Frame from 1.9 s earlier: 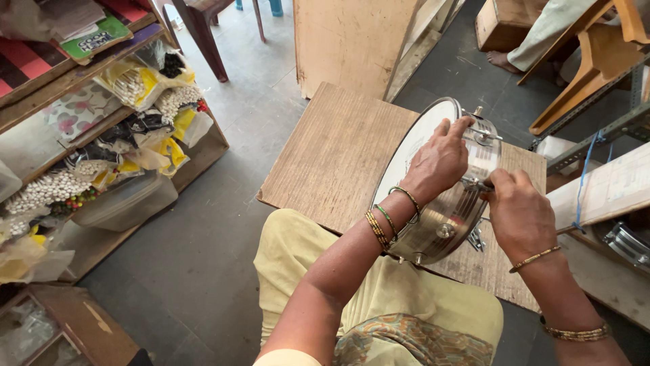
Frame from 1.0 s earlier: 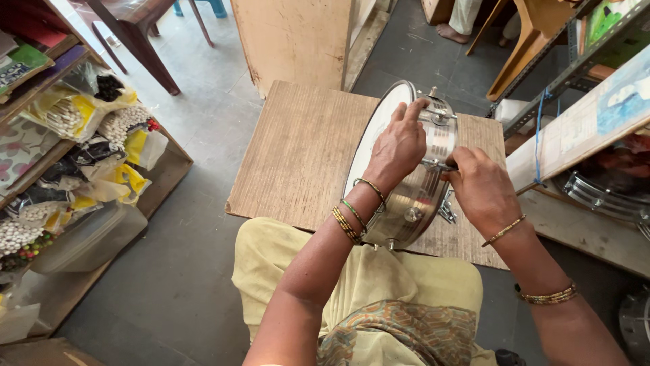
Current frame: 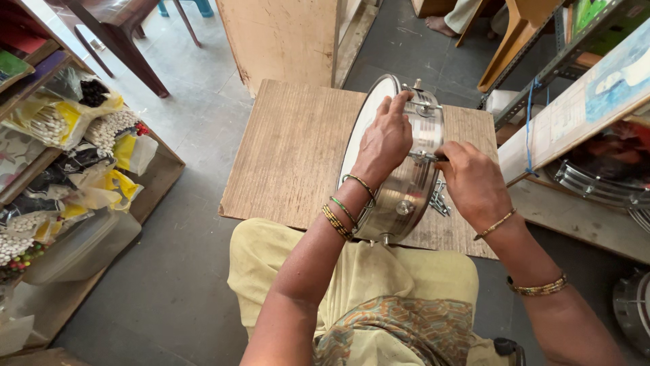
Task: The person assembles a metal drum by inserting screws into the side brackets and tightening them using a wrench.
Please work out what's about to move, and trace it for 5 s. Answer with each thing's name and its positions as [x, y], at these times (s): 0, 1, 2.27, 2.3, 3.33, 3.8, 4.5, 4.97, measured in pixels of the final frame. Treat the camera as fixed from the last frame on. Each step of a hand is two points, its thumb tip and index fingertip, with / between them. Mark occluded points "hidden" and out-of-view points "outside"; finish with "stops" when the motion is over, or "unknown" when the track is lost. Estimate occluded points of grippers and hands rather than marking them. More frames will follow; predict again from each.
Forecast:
metal snare drum: [392, 165] [406, 158] [395, 157] [395, 158] [396, 152] [389, 159] [390, 160] [391, 197]
long hooked metal screw: [420, 156] [407, 161] [393, 142] [392, 141] [396, 280] hidden hidden hidden
left hand: [405, 118]/[409, 93] [391, 119]/[397, 91] [381, 145]/[378, 121] [377, 145]/[376, 126] [379, 267]/[383, 266] [427, 231]/[429, 218] [365, 197]/[369, 181] [394, 181]/[393, 159]
right hand: [438, 164]/[439, 153] [455, 208]/[452, 201] [403, 151]/[413, 131] [402, 149]/[413, 130] [400, 139]/[415, 125] [398, 145]/[412, 130] [393, 154]/[407, 139] [395, 245]/[403, 230]

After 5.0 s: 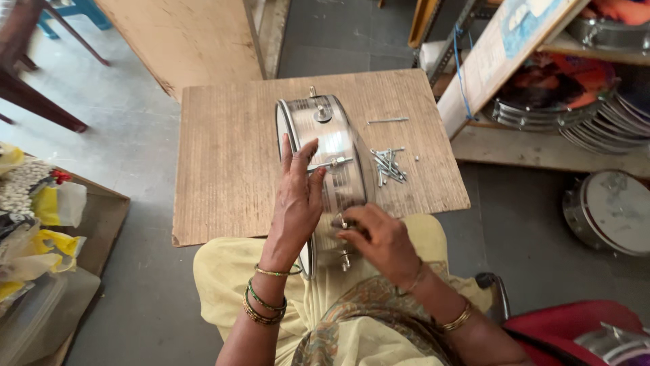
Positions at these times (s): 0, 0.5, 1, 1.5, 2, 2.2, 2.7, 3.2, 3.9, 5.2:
metal snare drum: [323, 183] [322, 174] [314, 167] [317, 167] [319, 169] [322, 169] [320, 167] [323, 170] [322, 169] [328, 171]
steel wrench: hidden [379, 142] [354, 135] [357, 131] [384, 131] [355, 121] [356, 180] [354, 125] [377, 183] [355, 128]
left hand: [322, 167]/[314, 143] [331, 164]/[328, 158] [326, 164]/[322, 157] [326, 166]/[322, 159] [323, 167]/[320, 162] [325, 168]/[321, 163] [325, 166]/[321, 161] [326, 170]/[321, 164] [322, 169]/[320, 162] [329, 171]/[327, 164]
right hand: [340, 230]/[345, 212] [418, 60]/[395, 58] [359, 57]/[347, 59] [353, 116]/[355, 105] [395, 121]/[395, 104] [347, 93]/[340, 80] [349, 200]/[352, 200] [343, 96]/[332, 89] [373, 192]/[374, 189] [348, 96]/[338, 89]

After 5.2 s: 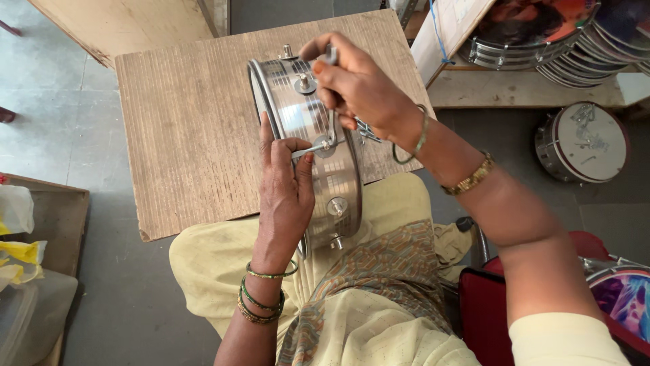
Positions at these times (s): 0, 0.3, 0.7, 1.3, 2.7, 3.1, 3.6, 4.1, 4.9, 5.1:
metal snare drum: [307, 153] [305, 151] [308, 151] [306, 155] [305, 162] [304, 160] [304, 159] [302, 167] [301, 160] [305, 160]
steel wrench: [331, 100] [345, 129] [427, 147] [336, 144] stops
left hand: [307, 153]/[304, 145] [305, 151]/[301, 145] [303, 157]/[288, 132] [304, 168]/[276, 136] [305, 164]/[267, 135] stops
right hand: [319, 62]/[306, 55] [332, 124]/[331, 107] [409, 150]/[412, 148] [339, 144]/[343, 135] [337, 151]/[328, 128] [339, 139]/[343, 125] [340, 143]/[340, 128] [338, 149]/[329, 136] [334, 149]/[337, 129] [332, 146]/[325, 131]

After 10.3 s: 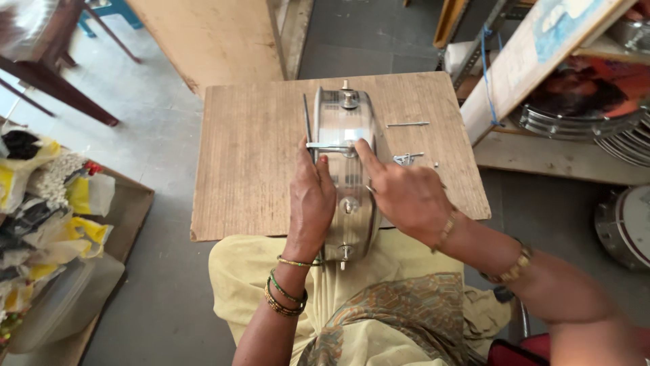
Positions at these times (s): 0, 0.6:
steel wrench: [374, 187] [368, 154]
right hand: [378, 187]/[365, 140] [360, 154]/[363, 136]

